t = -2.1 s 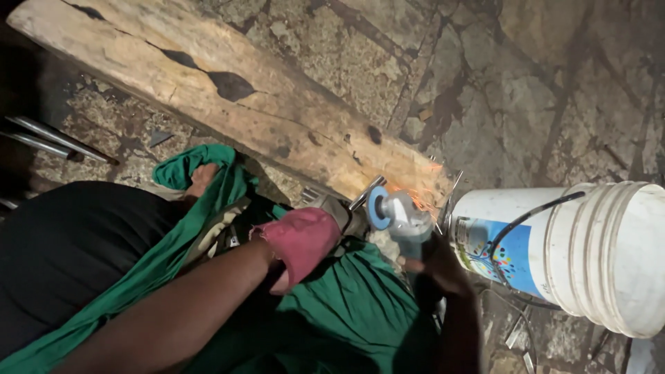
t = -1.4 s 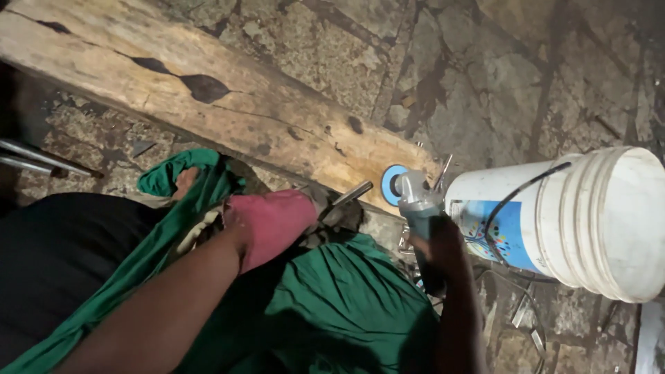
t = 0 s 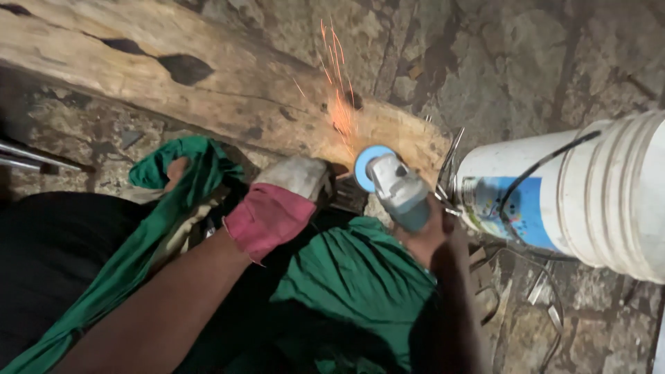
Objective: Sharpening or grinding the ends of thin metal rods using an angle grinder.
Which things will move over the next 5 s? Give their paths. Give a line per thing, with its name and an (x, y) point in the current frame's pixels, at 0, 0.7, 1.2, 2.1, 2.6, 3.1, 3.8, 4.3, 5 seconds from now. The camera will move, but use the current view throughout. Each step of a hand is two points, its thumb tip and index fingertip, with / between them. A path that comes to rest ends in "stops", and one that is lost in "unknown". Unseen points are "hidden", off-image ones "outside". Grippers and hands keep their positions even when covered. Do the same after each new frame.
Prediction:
angle grinder with blue disc: (398, 190) (411, 198) (408, 205) (415, 191) (410, 183) (409, 183) (390, 174) (385, 178) (380, 174)
thin metal rod: (341, 177) (343, 176) (343, 169) (344, 169) (348, 171) (347, 171) (359, 162) (344, 170) (340, 167)
left hand: (326, 185)/(324, 185) (317, 182)/(317, 177) (302, 196)/(311, 171) (311, 184)/(323, 165) (321, 175)/(317, 170) (324, 171)/(316, 167) (314, 174)/(333, 150) (313, 173)/(317, 157) (312, 175)/(313, 164)
right hand: (395, 226)/(423, 187) (407, 237)/(418, 203) (414, 239)/(423, 221) (410, 229)/(424, 209) (398, 218)/(419, 187) (397, 216)/(417, 191) (388, 210)/(414, 183) (388, 214)/(408, 188) (382, 211)/(403, 186)

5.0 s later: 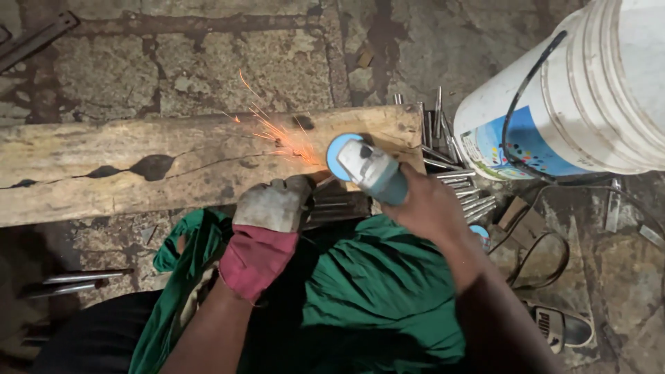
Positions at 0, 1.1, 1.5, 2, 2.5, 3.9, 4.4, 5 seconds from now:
angle grinder with blue disc: (371, 170) (399, 169) (372, 175) (360, 176) (387, 162) (362, 178) (365, 178) (394, 170)
left hand: (299, 201)/(297, 191) (306, 213)/(306, 198) (297, 216)/(302, 210) (313, 217)/(315, 206) (299, 219)/(301, 206) (290, 226)/(292, 212) (287, 215)/(286, 211) (300, 213)/(298, 203)
right hand: (386, 207)/(401, 172) (405, 207)/(424, 167) (388, 212)/(403, 171) (381, 210)/(396, 166) (396, 198)/(414, 163) (383, 213)/(397, 170) (386, 213)/(400, 172) (400, 209)/(421, 167)

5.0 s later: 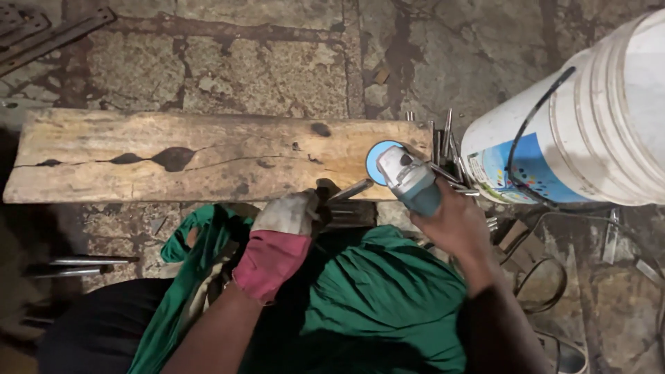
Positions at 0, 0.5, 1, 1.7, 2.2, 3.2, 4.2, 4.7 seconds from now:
angle grinder with blue disc: (408, 179) (398, 182) (409, 179) (422, 199) (426, 198) (437, 183) (403, 168) (414, 169)
thin metal rod: (347, 193) (345, 197) (351, 194) (346, 193) (345, 195) (341, 187) (340, 181) (344, 181)
left hand: (317, 212)/(316, 203) (314, 215)/(313, 210) (315, 217)/(316, 208) (325, 209)/(325, 207) (330, 205)/(331, 202) (322, 195)/(322, 195) (325, 190)/(317, 186) (319, 192)/(316, 188)
right hand: (412, 217)/(435, 179) (406, 219)/(429, 179) (416, 215)/(438, 180) (437, 232)/(438, 204) (437, 235)/(443, 205) (440, 231)/(434, 194) (406, 205)/(417, 173) (417, 206)/(432, 176)

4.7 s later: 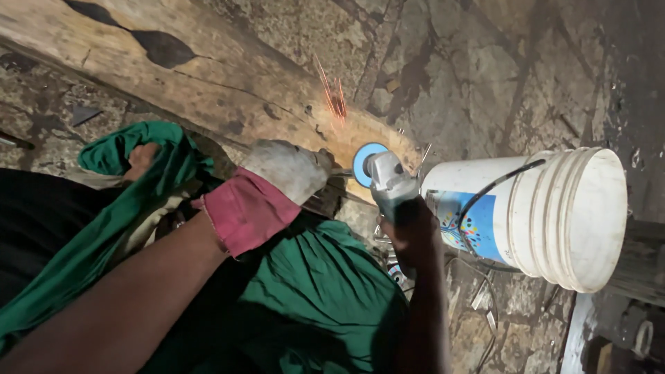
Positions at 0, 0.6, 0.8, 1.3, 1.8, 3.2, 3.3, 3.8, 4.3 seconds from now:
angle grinder with blue disc: (392, 186) (388, 188) (385, 203) (407, 210) (392, 183) (367, 185) (371, 178) (382, 179) (378, 180)
left hand: (312, 172)/(308, 166) (313, 184)/(313, 190) (315, 186)/(314, 192) (321, 177)/(319, 176) (319, 175)/(312, 170) (310, 196)/(329, 176) (307, 191)/(319, 175) (296, 183)/(292, 182) (305, 186)/(314, 167)
right hand: (382, 220)/(402, 198) (379, 225)/(400, 202) (378, 239)/(398, 214) (393, 243)/(411, 207) (381, 217)/(403, 194) (368, 225)/(390, 199) (369, 221)/(392, 194) (376, 216)/(403, 193) (373, 220)/(401, 192)

